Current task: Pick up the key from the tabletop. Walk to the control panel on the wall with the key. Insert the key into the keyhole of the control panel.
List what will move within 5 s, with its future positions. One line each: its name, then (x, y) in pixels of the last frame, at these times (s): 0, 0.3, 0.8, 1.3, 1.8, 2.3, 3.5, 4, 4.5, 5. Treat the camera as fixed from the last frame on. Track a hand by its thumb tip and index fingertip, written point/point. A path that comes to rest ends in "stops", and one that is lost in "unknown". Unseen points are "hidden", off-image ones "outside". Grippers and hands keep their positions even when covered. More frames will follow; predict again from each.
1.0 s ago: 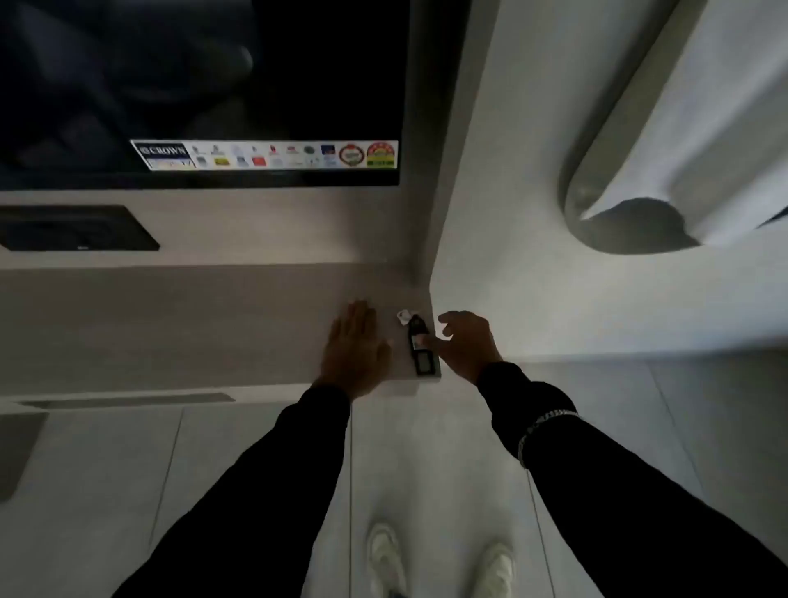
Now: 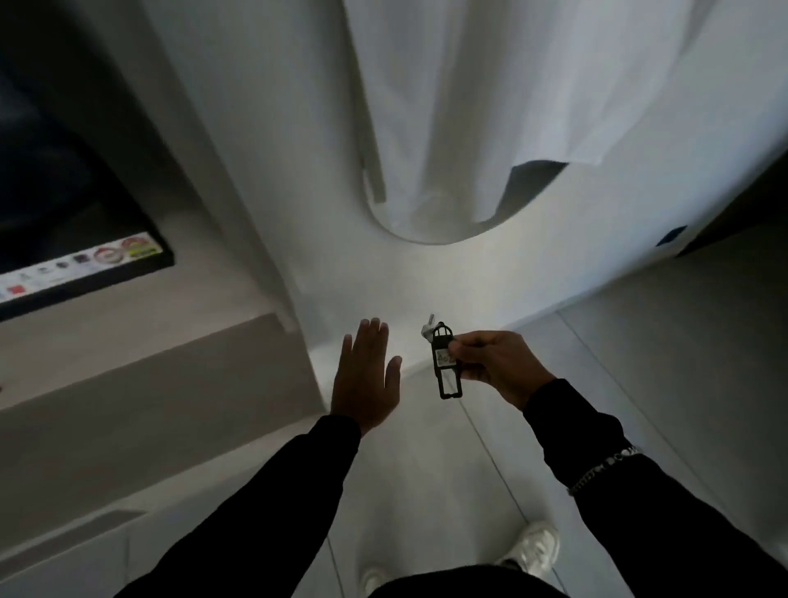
key with black plastic tag: (445, 358) (639, 321) outside outside outside outside outside outside outside outside
left hand: (396, 361)/(382, 331) (586, 301)/(567, 264) outside outside outside outside outside outside stops
right hand: (451, 349)/(446, 348) (651, 311)/(639, 310) outside outside outside outside outside outside outside outside

